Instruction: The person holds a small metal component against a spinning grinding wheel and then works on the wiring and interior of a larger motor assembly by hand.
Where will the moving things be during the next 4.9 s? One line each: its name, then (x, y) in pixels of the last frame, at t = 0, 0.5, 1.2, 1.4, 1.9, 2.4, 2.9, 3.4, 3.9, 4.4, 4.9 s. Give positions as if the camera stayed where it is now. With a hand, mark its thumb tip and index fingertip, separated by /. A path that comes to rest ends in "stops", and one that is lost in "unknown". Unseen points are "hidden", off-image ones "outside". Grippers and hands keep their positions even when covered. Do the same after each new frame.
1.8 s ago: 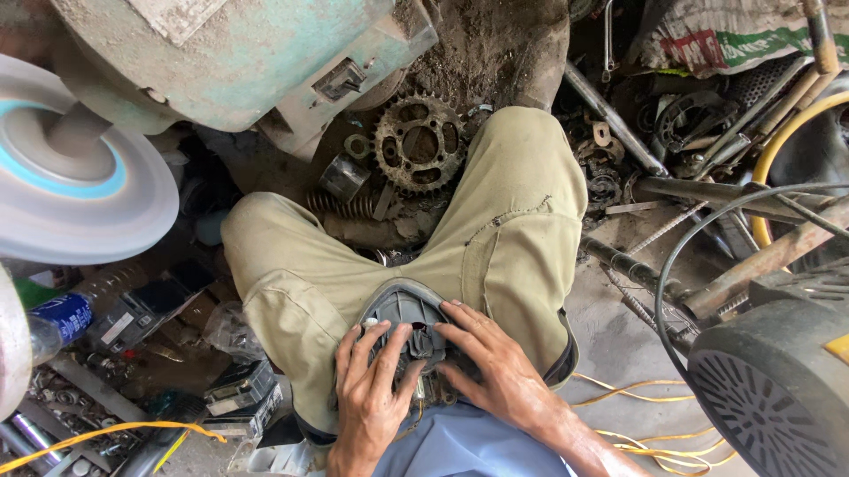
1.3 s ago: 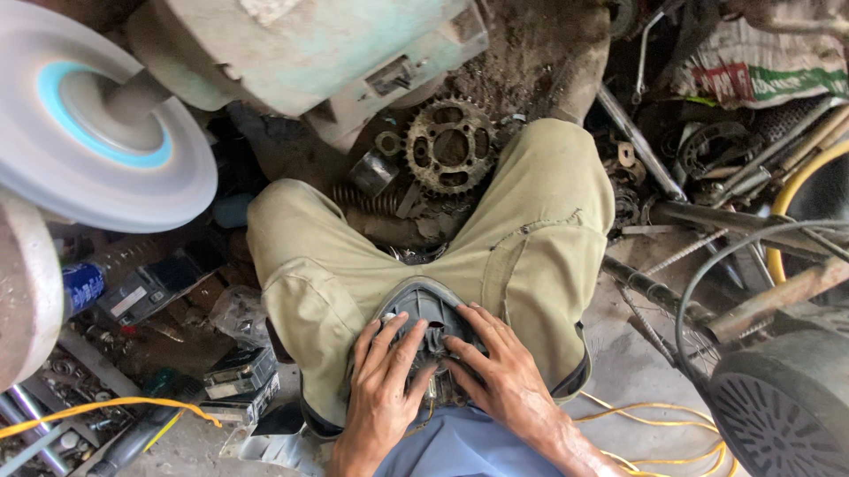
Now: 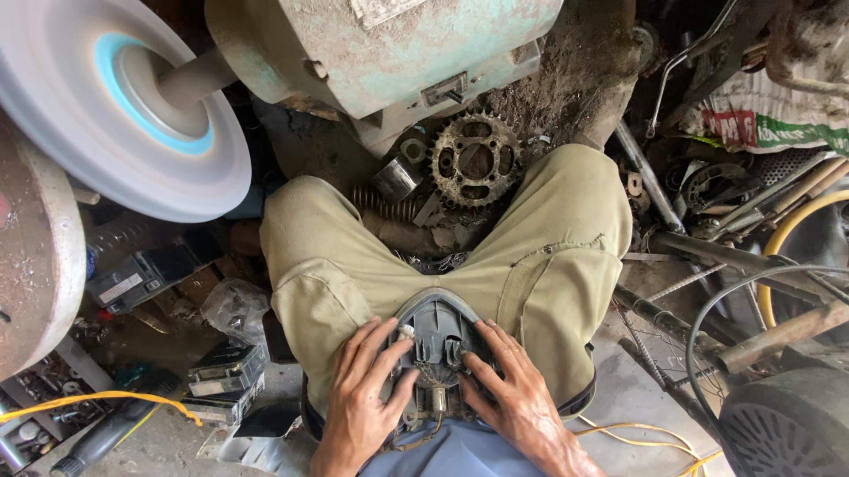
gray plastic housing with wiring: (432, 363) (437, 364) (436, 363) (437, 363) (437, 360) (438, 360) (437, 361) (438, 361) (440, 362) (443, 368) (445, 384)
left hand: (416, 368)/(412, 341) (404, 365)/(413, 346) (406, 368)/(410, 347) (405, 370)/(409, 350) (407, 372)/(410, 350) (407, 370)/(411, 348) (405, 370)/(411, 348) (412, 365)/(415, 342) (430, 372)/(431, 334) (442, 370)/(465, 345) (463, 342)/(462, 335)
right hand: (461, 378)/(467, 357) (462, 378)/(466, 358) (461, 379)/(468, 358) (462, 379)/(469, 359) (462, 378)/(469, 357) (462, 379)/(468, 357) (463, 375)/(469, 356) (464, 374)/(470, 354) (464, 374)/(469, 353) (468, 379)/(470, 351) (485, 362)/(478, 334)

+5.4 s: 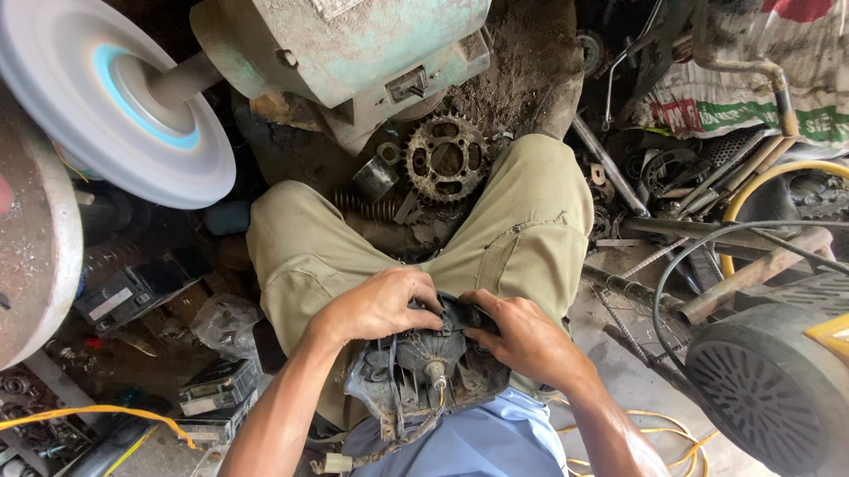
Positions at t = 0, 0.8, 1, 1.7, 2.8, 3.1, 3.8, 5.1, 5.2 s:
left hand: (445, 322)/(445, 317) (441, 323)/(439, 309) (441, 326)/(440, 312) (442, 330)/(450, 315) (437, 344)/(450, 318) (440, 346)/(450, 315) (439, 337)/(447, 311) (434, 340)/(442, 305) (434, 343)/(441, 302)
right hand: (470, 334)/(466, 305) (466, 337)/(459, 299) (467, 336)/(460, 298) (465, 337)/(460, 298) (468, 340)/(460, 298) (469, 340)/(461, 298) (469, 339)/(460, 298) (464, 342)/(461, 300) (456, 349)/(452, 303)

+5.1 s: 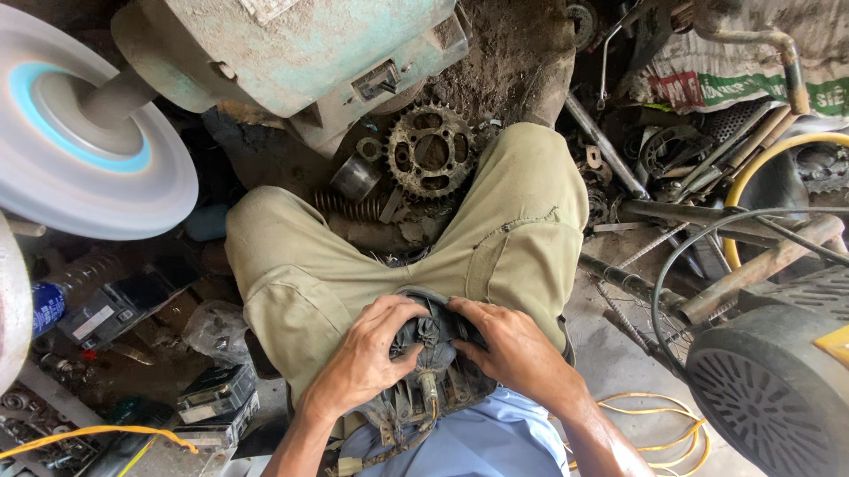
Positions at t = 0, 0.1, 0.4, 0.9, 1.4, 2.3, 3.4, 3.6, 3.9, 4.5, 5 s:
gray plastic housing with wiring: (424, 367) (425, 368) (422, 369) (409, 370) (406, 369) (408, 368) (420, 367) (417, 368) (409, 368) (401, 370) (401, 370)
left hand: (422, 350)/(427, 313) (422, 352)/(426, 310) (416, 351)/(425, 309) (380, 357)/(379, 316) (383, 349)/(385, 317) (387, 346)/(389, 314) (412, 359)/(411, 325) (392, 357)/(394, 322) (378, 353)/(383, 320) (374, 351)/(381, 319) (371, 344)/(383, 316)
right hand: (453, 349)/(449, 304) (444, 359)/(438, 310) (437, 353)/(425, 325) (436, 353)/(426, 330) (433, 354)/(421, 330) (435, 354)/(421, 329) (441, 367)/(431, 338) (443, 360)/(434, 331) (442, 358)/(432, 331) (433, 356)/(417, 329) (432, 355)/(415, 328)

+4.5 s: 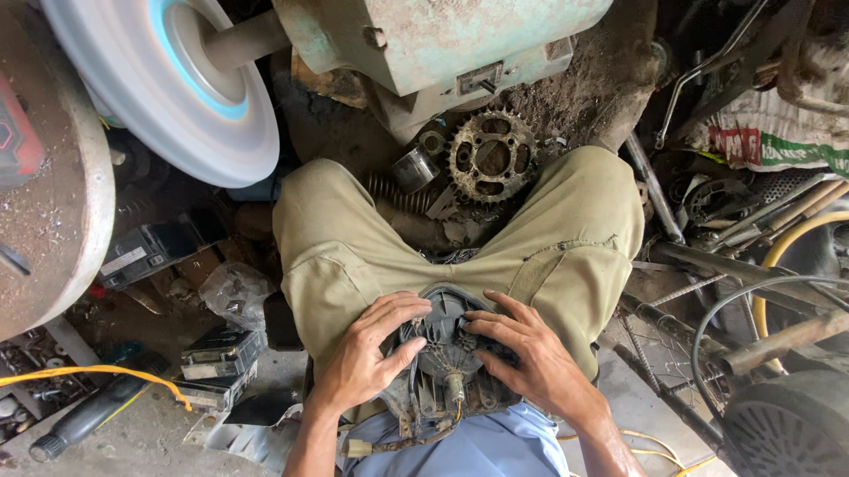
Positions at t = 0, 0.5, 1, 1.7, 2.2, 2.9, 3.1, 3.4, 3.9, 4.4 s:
left hand: (424, 340)/(432, 310) (421, 333)/(434, 308) (432, 353)/(436, 316) (417, 357)/(434, 322) (458, 352)/(464, 315) (464, 348)/(472, 315) (461, 343)/(471, 311) (465, 344)/(475, 306) (462, 345)/(470, 314) (461, 338)/(470, 320)

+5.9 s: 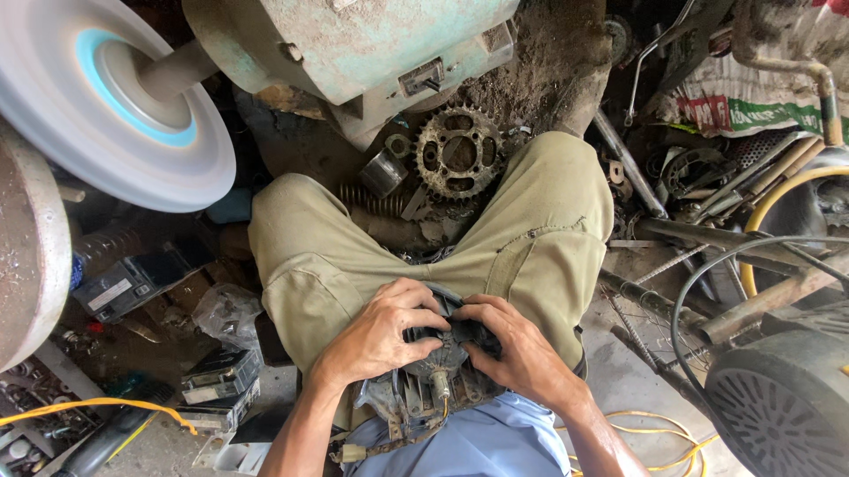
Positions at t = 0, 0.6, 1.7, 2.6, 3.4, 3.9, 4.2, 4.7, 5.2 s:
left hand: (441, 348)/(450, 330) (440, 338)/(450, 321) (438, 340)/(446, 321) (443, 347)/(452, 331) (446, 345)/(454, 329) (444, 346)/(454, 330) (441, 344)/(440, 317) (416, 326)/(412, 283) (400, 334)/(396, 296)
right hand: (467, 349)/(457, 316) (469, 349)/(458, 305) (467, 348)/(460, 306) (466, 347)/(460, 307) (466, 347)/(460, 306) (454, 358)/(456, 322) (451, 357)/(449, 326) (449, 356)/(449, 328) (444, 357)/(444, 332)

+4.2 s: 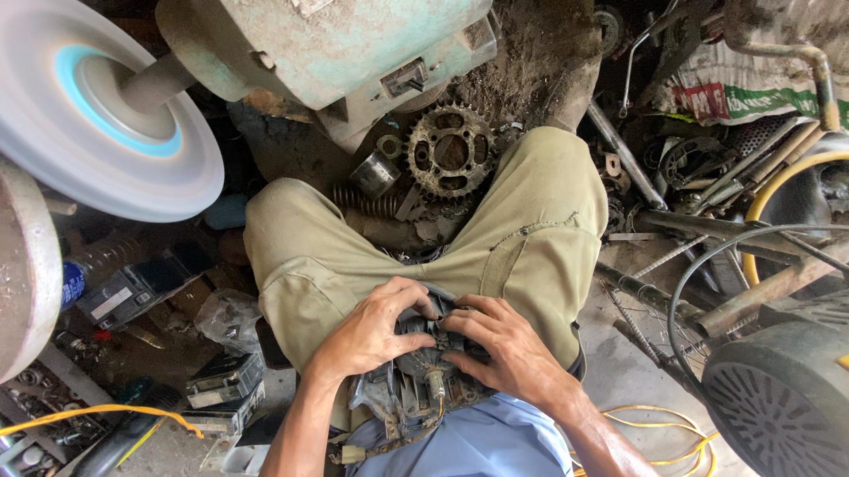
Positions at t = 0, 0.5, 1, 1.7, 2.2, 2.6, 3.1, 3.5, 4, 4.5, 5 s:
gray plastic housing with wiring: (427, 364) (419, 364) (409, 366) (402, 367) (404, 366) (411, 365) (429, 365) (433, 366) (433, 368) (432, 370) (376, 413)
small black bulb socket: (439, 330) (436, 331) (434, 332) (433, 332) (431, 331) (432, 332) (441, 336) (446, 336) (444, 336) (416, 326) (368, 339)
left hand: (434, 344)/(432, 317) (407, 327)/(403, 284) (390, 336)/(387, 297) (388, 340)/(386, 304) (394, 339)/(391, 305) (408, 341)/(407, 311) (439, 354)/(443, 317) (442, 352)/(445, 326) (437, 350)/(440, 323) (412, 339)/(418, 312) (359, 325)/(382, 343)
right hand: (444, 357)/(442, 326) (442, 356)/(441, 328) (437, 357)/(436, 331) (442, 356)/(442, 327) (436, 355)/(435, 328) (439, 353)/(440, 330) (446, 359)/(444, 328) (459, 357)/(457, 326) (462, 353)/(456, 321) (474, 362)/(466, 303) (374, 369)/(357, 325)

